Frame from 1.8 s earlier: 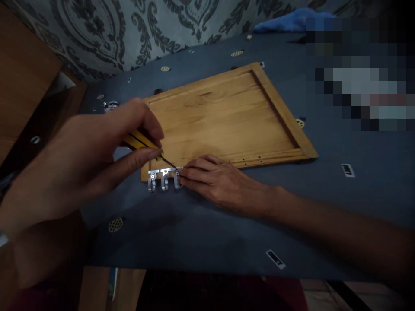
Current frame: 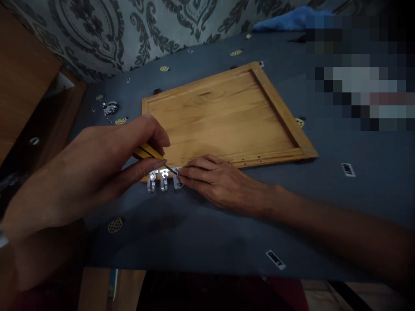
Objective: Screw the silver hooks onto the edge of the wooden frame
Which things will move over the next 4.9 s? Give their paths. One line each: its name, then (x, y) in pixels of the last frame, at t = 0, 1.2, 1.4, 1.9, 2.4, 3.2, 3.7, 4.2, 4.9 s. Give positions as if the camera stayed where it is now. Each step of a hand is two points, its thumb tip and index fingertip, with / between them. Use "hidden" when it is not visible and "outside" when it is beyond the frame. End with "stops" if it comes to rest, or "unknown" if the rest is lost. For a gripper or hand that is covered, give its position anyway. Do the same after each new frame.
yellow and black screwdriver: (154, 155) (163, 138) (165, 135) (198, 129) stops
right hand: (187, 186)/(178, 180) (193, 175)/(180, 172) (199, 162)/(185, 153) (213, 141)/(204, 141) (215, 136)/(200, 116) (212, 147)/(193, 138) (213, 149)/(196, 140) (213, 148)/(195, 143) (211, 149)/(196, 144)

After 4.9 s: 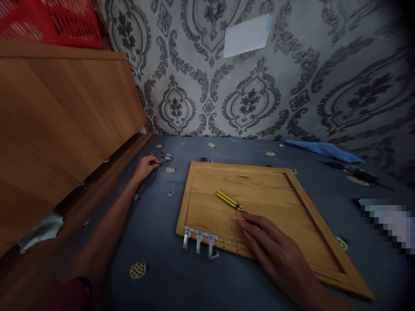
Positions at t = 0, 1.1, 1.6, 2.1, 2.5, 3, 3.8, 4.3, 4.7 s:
silver metal hook: hidden hidden hidden (162, 162) (193, 177) (218, 214) (237, 256) (232, 254) (228, 251)
right hand: (251, 234)/(236, 223) (248, 233)/(236, 223) (250, 234)/(236, 223) (249, 234)/(236, 225) (245, 235)/(232, 225) (234, 233)/(223, 213) (238, 273)/(238, 284) (231, 270)/(228, 278) (229, 268)/(225, 276)

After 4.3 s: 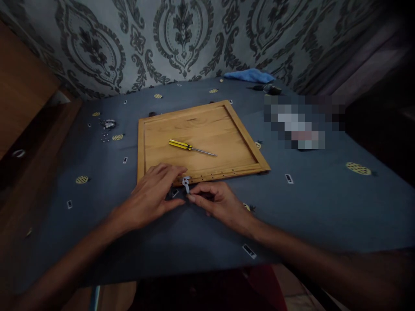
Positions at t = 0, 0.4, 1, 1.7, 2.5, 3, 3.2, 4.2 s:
right hand: (187, 197)/(187, 203) (186, 196)/(185, 203) (184, 195)/(183, 203) (190, 190)/(186, 195) (196, 193)/(182, 189) (194, 197)/(182, 193) stops

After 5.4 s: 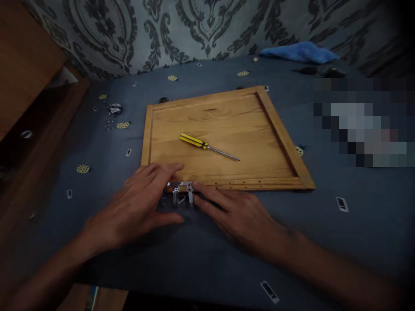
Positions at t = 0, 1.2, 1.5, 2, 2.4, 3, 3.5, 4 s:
left hand: (178, 213)/(184, 169) (187, 209)/(193, 175) (190, 205)/(193, 173) (189, 205)/(192, 171) (189, 205)/(192, 172) (189, 207)/(191, 171) (191, 208)/(191, 172) (145, 147)/(144, 145)
right hand: (210, 204)/(191, 197) (205, 204)/(191, 196) (204, 204)/(190, 196) (212, 203)/(195, 193) (206, 203)/(191, 193) (205, 203)/(191, 194) (208, 202)/(191, 195) (221, 198)/(191, 194)

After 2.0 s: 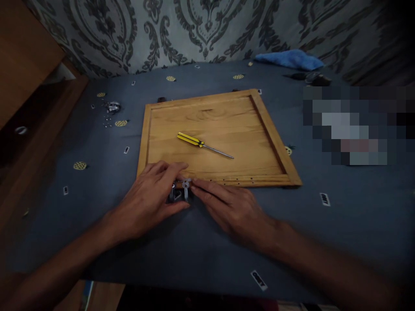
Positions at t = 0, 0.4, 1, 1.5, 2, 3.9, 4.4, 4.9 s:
left hand: (185, 201)/(189, 168) (185, 200)/(189, 168) (185, 202)/(188, 168) (187, 203)/(188, 169) (143, 144)/(142, 142) (108, 121)/(103, 116) (108, 116)/(104, 111) (166, 147)/(164, 142)
right hand: (207, 197)/(191, 189) (201, 199)/(187, 189) (200, 199)/(187, 190) (203, 198)/(187, 191) (215, 194)/(187, 190) (212, 193)/(186, 189) (211, 194)/(186, 189) (208, 197)/(185, 188)

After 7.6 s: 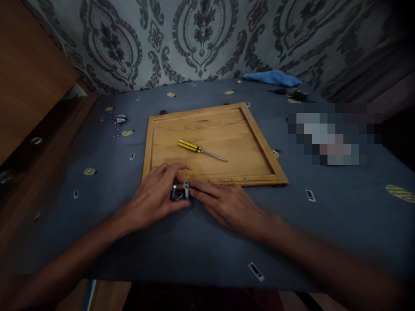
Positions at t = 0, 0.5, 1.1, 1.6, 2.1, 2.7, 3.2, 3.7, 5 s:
small silver screw: (190, 169) (190, 169) (190, 169) hidden hidden hidden (210, 143) hidden hidden
right hand: (201, 197)/(187, 192) (202, 195)/(187, 191) (201, 197)/(187, 193) (194, 178)/(187, 175) (194, 171)/(191, 174) (200, 159)/(193, 159) (214, 145)/(209, 148) unknown

